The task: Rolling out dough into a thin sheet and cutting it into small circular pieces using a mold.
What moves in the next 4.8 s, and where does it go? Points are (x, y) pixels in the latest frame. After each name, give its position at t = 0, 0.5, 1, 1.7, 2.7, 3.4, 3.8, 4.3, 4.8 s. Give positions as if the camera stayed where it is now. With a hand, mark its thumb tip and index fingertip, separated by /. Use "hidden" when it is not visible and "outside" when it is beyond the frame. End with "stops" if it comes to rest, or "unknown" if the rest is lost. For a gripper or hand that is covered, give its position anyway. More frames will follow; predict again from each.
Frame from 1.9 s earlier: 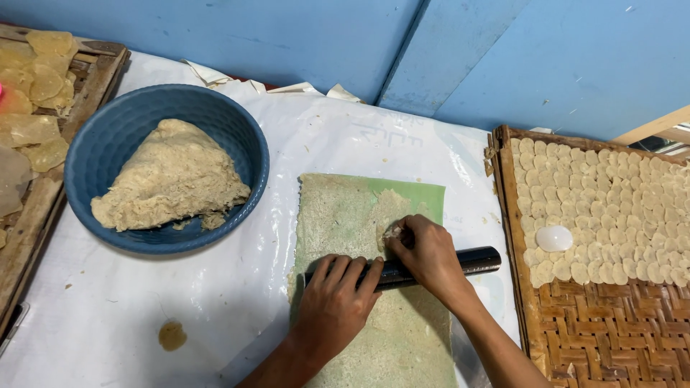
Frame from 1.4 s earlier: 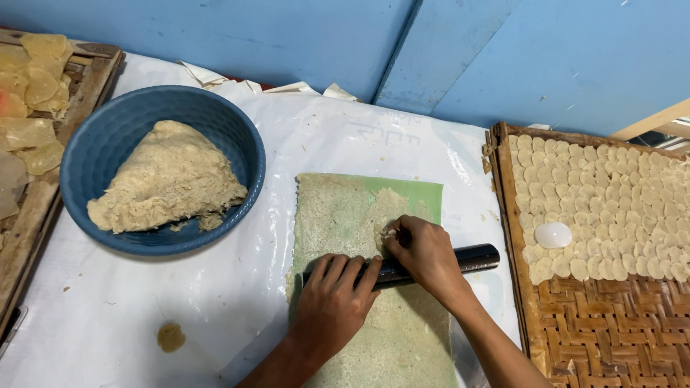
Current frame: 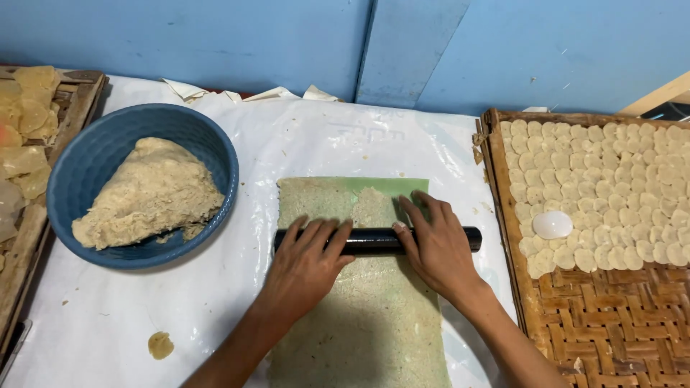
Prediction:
black rolling pin: (377, 240) (375, 238) (378, 291) (386, 292) (382, 291) (385, 289) (386, 289) (389, 288) (383, 267)
small pinch of dough: hidden hidden hidden hidden (321, 192) (377, 232) (369, 235) (374, 231) (374, 235)
left hand: (350, 254)/(346, 219) (356, 248)/(338, 205) (353, 332)/(343, 294) (351, 288)/(341, 275) (352, 294)/(346, 276) (350, 289)/(347, 272) (350, 288)/(348, 273) (363, 302)/(352, 272) (352, 285)/(343, 251)
right hand: (396, 225)/(403, 196) (394, 222)/(405, 181) (423, 328)/(432, 281) (206, 196)/(200, 178) (324, 202)/(318, 189) (373, 244)/(384, 226) (372, 240)/(374, 233) (378, 234)/(379, 233) (407, 236)/(411, 220)

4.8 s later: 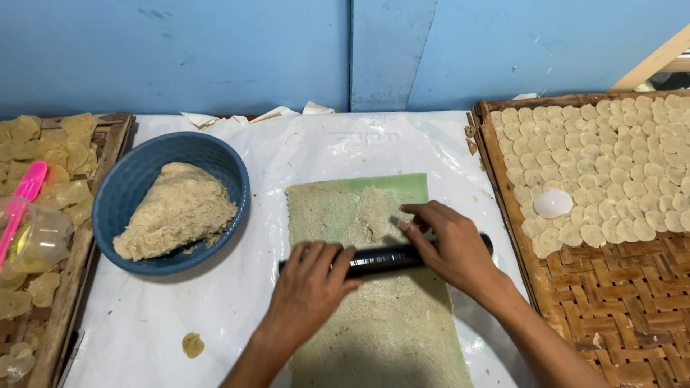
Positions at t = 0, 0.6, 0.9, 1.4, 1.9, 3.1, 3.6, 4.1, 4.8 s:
black rolling pin: (386, 259) (377, 256) (369, 225) (371, 251) (366, 206) (374, 263) (370, 229) (367, 235) (369, 196)
green mat with thin dough sheet: (371, 285) (371, 285) (371, 285) (371, 285) (363, 285) (361, 295) stops
left hand: (359, 278)/(347, 247) (354, 298)/(347, 258) (351, 225)/(331, 196) (351, 269)/(334, 233) (346, 172)/(322, 149) (353, 278)/(338, 241) (356, 205)/(335, 171) (364, 248)/(344, 209) (360, 203)/(352, 179)
right hand: (404, 226)/(407, 211) (395, 262)/(403, 220) (382, 196)/(388, 166) (385, 252)/(389, 212) (386, 149)/(394, 121) (407, 273)/(406, 234) (399, 211)/(405, 177) (398, 215)/(405, 181) (407, 122)/(418, 116)

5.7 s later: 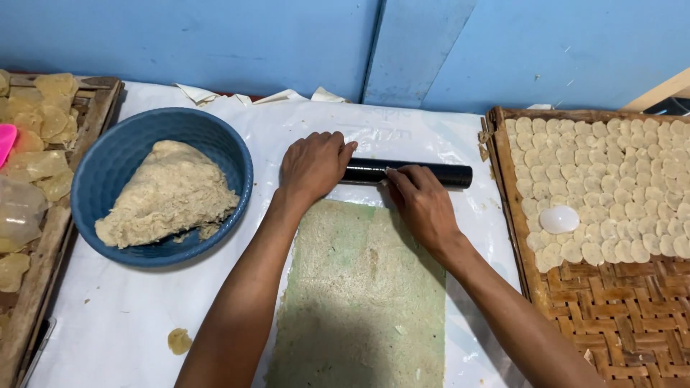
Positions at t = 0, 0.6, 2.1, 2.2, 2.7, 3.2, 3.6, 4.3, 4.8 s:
black rolling pin: (378, 172) (379, 172) (367, 194) (365, 189) (360, 172) (357, 169) (354, 176) (361, 175) (360, 173)
left hand: (352, 144)/(336, 156) (355, 144)/(336, 158) (355, 179)/(343, 150) (355, 175)/(341, 147) (334, 170)/(328, 156) (322, 156)/(318, 158) (326, 158)/(318, 165) (333, 159)/(325, 167) (274, 149)/(296, 152)
right hand: (394, 184)/(388, 173) (377, 226)/(373, 216) (399, 168)/(406, 141) (399, 161)/(406, 138) (381, 145)/(387, 126) (326, 180)/(317, 165) (219, 196)/(236, 184) (208, 200)/(230, 178) (217, 197)/(220, 184)

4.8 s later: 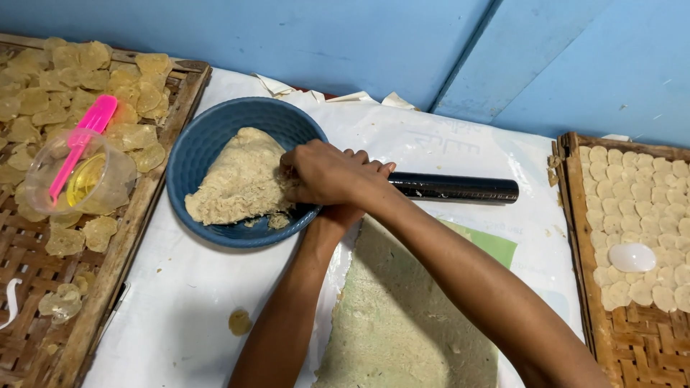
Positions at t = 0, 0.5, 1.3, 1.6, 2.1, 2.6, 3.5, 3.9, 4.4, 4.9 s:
black rolling pin: (420, 186) (409, 180) (425, 187) (427, 183) (466, 218) (450, 248) (442, 248) (437, 266) (437, 232) (445, 256)
small pinch of dough: (287, 175) (446, 186) (504, 270) (511, 265) (514, 264) hidden hidden (519, 237) stops
left hand: (339, 152)/(358, 157) (390, 166)/(375, 166) (414, 199)/(415, 172) (418, 198)/(425, 172) (449, 234)/(456, 203) (438, 257)/(452, 232) (448, 253)/(435, 214) (442, 291)/(433, 242) (459, 209)/(442, 177) (447, 288)/(451, 249)
right hand: (287, 194)/(289, 181) (445, 196)/(436, 176) (476, 271)/(475, 259) (496, 276)/(482, 251) (506, 283)/(485, 258) (504, 239)/(505, 217) (490, 248)/(501, 211) (483, 282)/(499, 242) (496, 201)/(505, 179) (485, 275)/(500, 237)

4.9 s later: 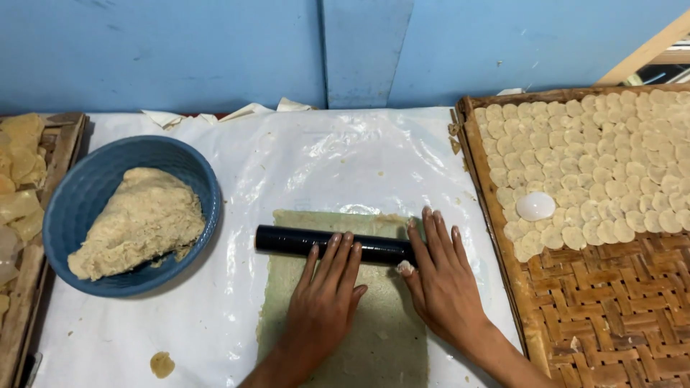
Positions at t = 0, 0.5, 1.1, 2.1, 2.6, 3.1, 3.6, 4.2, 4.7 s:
black rolling pin: (358, 249) (356, 205) (356, 180) (360, 176) (355, 173) (355, 175) (361, 186) (361, 268) (366, 303)
thin dough scrap: hidden hidden (387, 187) (379, 182) (423, 265) (414, 268) (417, 264) (414, 260) (412, 257)
left hand: (365, 281)/(360, 242) (380, 197)/(360, 166) (350, 164)/(342, 162) (348, 149)/(337, 165) (345, 149)/(332, 164) (348, 149)/(333, 166) (365, 208)/(357, 174) (367, 280)/(364, 247) (381, 343)/(366, 295)
right hand: (401, 259)/(411, 217) (398, 178)/(405, 153) (419, 175)/(412, 164) (397, 190)/(384, 178) (435, 269)/(428, 265) (418, 275)/(419, 266) (429, 287)/(421, 264) (429, 248)/(434, 216) (422, 313)/(437, 265)

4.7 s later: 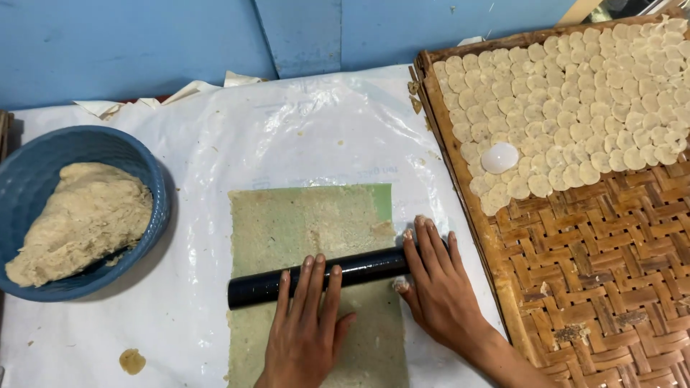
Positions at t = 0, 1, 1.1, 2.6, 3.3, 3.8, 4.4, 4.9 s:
black rolling pin: (337, 273) (344, 291) (342, 288) (321, 168) (318, 188) (328, 155) (324, 150) (335, 201)
left hand: (355, 310)/(336, 265) (345, 313)/(334, 282) (341, 300)/(340, 272) (331, 189)/(327, 154) (326, 157)/(314, 133) (321, 152)/(323, 141) (325, 144)/(315, 134) (332, 215)/(331, 179)
right hand: (395, 277)/(407, 228) (400, 326)/(413, 270) (403, 309)/(412, 260) (407, 112)/(411, 84) (368, 143)/(381, 114) (408, 122)/(408, 107) (426, 179)/(418, 166) (405, 156)/(402, 136)

